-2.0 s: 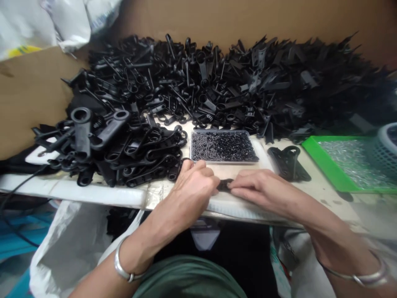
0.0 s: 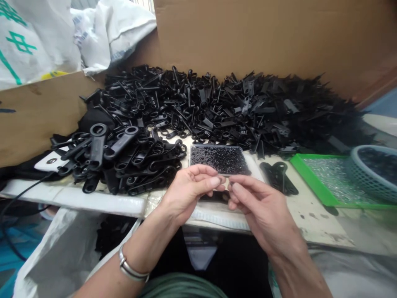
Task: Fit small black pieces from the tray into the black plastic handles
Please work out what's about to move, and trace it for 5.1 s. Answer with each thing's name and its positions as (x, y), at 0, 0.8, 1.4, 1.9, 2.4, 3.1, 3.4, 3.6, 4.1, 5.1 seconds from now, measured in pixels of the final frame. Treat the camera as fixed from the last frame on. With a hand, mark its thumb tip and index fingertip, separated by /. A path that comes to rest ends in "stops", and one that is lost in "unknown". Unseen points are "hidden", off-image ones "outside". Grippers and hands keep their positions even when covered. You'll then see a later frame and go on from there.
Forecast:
small black insert piece: (226, 180) (242, 189) (245, 193) (243, 192) (244, 193) (228, 195) (224, 196) (225, 196) (225, 201) (232, 200)
left hand: (224, 180)/(216, 174) (208, 168)/(210, 168) (193, 154)/(194, 161) (196, 155)/(199, 160) (199, 153)/(202, 159) (230, 195)/(221, 188) (229, 198)/(220, 191) (229, 198)/(221, 193) (226, 201)/(224, 199) (206, 206)/(211, 199)
right hand: (232, 186)/(230, 179) (243, 192)/(244, 184) (247, 197)/(248, 191) (244, 196)/(244, 191) (246, 197)/(246, 192) (231, 198)/(235, 193) (229, 198)/(231, 195) (230, 199)/(232, 196) (229, 202)/(226, 201) (236, 204)/(232, 205)

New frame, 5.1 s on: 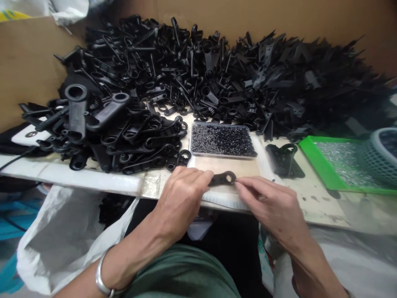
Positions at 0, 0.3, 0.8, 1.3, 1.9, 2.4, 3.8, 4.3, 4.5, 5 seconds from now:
black plastic handle with ring end: (217, 179) (217, 179) (216, 180) (216, 179) (219, 179) (218, 179) (229, 181) (231, 181) (258, 184) (309, 173)
left hand: (206, 187)/(213, 180) (208, 186)/(212, 184) (203, 188)/(212, 187) (208, 192)/(220, 187) (204, 190)/(217, 191) (204, 188)/(217, 192) (211, 189)/(237, 190) (212, 193)/(239, 188) (230, 205)/(255, 191) (178, 180)/(181, 173)
right hand: (239, 185)/(235, 186) (238, 184)/(233, 186) (230, 186)/(233, 196) (225, 181)/(231, 194) (231, 182)/(232, 192) (235, 183)/(228, 190) (249, 184)/(242, 173) (248, 186)/(243, 171) (288, 179)/(277, 165) (312, 160)/(299, 148)

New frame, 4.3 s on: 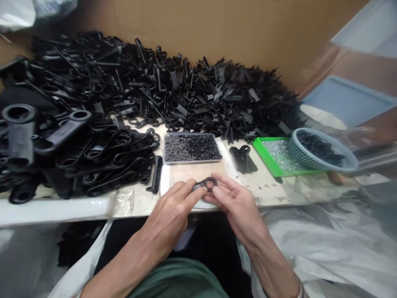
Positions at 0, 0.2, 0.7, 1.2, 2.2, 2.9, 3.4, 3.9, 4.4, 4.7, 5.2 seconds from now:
black plastic handle with ring end: (203, 185) (224, 184) (262, 168) (257, 170) stops
black plastic handle with ring end: (156, 174) (156, 174) (155, 172) (149, 173) (187, 184) (183, 185) (183, 185) (183, 185) (183, 185) (183, 185) (187, 185)
small black insert piece: hidden hidden hidden hidden hidden hidden hidden (197, 156) (195, 165) (195, 171) (198, 177)
left hand: (188, 199)/(210, 190) (203, 207)/(220, 190) (154, 193)/(156, 185) (143, 186)/(147, 182) (181, 191)/(183, 185) (166, 166)/(169, 176) (175, 150)/(180, 157) (180, 151)/(184, 155) (190, 167)/(194, 171) (194, 172)/(201, 176) (199, 179)/(205, 186)
right hand: (215, 187)/(212, 174) (242, 176)/(236, 166) (262, 157)/(253, 149) (250, 162)/(246, 154) (200, 175)/(199, 180) (196, 150)/(194, 153) (205, 146)/(202, 147) (198, 156)/(197, 154) (197, 165)/(198, 161) (196, 169)/(197, 167) (202, 179)/(197, 175)

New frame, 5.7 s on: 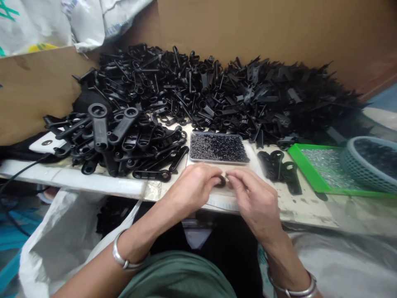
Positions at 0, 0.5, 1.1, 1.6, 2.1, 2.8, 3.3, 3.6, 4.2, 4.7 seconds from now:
black plastic handle with ring end: (216, 181) (212, 182) (210, 183) (209, 182) (209, 182) (212, 174) (214, 169) (210, 171) (202, 173) (202, 173)
small black insert piece: (226, 175) (226, 181) hidden hidden hidden hidden hidden hidden (243, 187) (232, 190)
left hand: (218, 178)/(222, 181) (204, 188)/(206, 190) (207, 190)/(208, 188) (206, 188)/(207, 188) (206, 189)/(208, 188) (207, 182)/(211, 182) (205, 179)/(213, 175) (214, 181)/(215, 180) (230, 183)/(226, 192) (228, 188)/(230, 196)
right hand: (232, 177)/(226, 175) (229, 184)/(226, 183) (224, 186)/(221, 188) (218, 182)/(216, 187) (218, 182)/(217, 187) (232, 182)/(232, 183) (237, 184)/(236, 184) (240, 183)/(239, 184) (244, 186)/(242, 187) (235, 190)/(233, 190)

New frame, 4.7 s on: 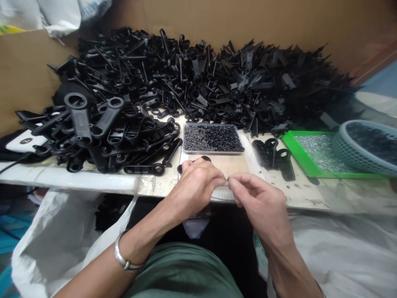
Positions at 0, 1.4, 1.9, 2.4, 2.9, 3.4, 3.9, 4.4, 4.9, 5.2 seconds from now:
black plastic handle with ring end: (195, 164) (205, 176) (204, 177) (206, 176) (203, 176) (203, 176) (204, 177) (205, 176) (209, 173) (216, 176)
left hand: (223, 178)/(224, 186) (193, 184)/(198, 181) (193, 185)/(198, 182) (193, 186)/(208, 184) (192, 187)/(210, 185) (192, 190)/(210, 186) (192, 188)/(208, 190) (192, 187)/(211, 183) (190, 185)/(215, 179) (198, 189)/(221, 183)
right hand: (230, 180)/(228, 180) (222, 176)/(219, 177) (215, 181)/(214, 183) (214, 178)/(212, 183) (212, 175)/(214, 190) (211, 175)/(217, 191) (224, 182)/(218, 188) (215, 177)/(218, 189) (232, 175)/(230, 165) (231, 176)/(225, 164)

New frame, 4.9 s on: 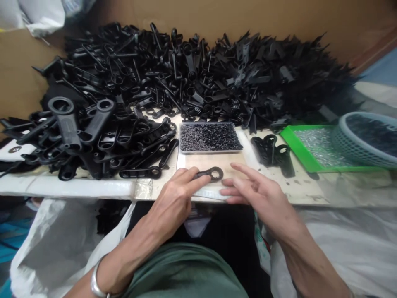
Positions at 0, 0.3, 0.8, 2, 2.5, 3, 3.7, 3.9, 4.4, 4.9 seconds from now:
black plastic handle with ring end: (208, 175) (215, 178) (215, 176) hidden (252, 152) stops
black plastic handle with ring end: hidden hidden hidden (158, 162) (197, 180) (198, 178) stops
left hand: (189, 187)/(214, 180) (197, 192)/(220, 184) (194, 189)/(216, 180) (157, 158)/(158, 166) (177, 183)/(181, 188) (185, 185)/(188, 181) (196, 154)/(198, 160) (204, 142)/(207, 150) (213, 136)/(216, 144) (213, 134)/(218, 141)
right hand: (232, 176)/(229, 165) (230, 177)/(224, 164) (223, 172)/(219, 161) (226, 146)/(222, 146) (205, 146)/(206, 151) (213, 141)/(209, 144) (235, 160)/(232, 157) (244, 162)/(241, 158) (247, 168)/(243, 166) (255, 165)/(248, 161)

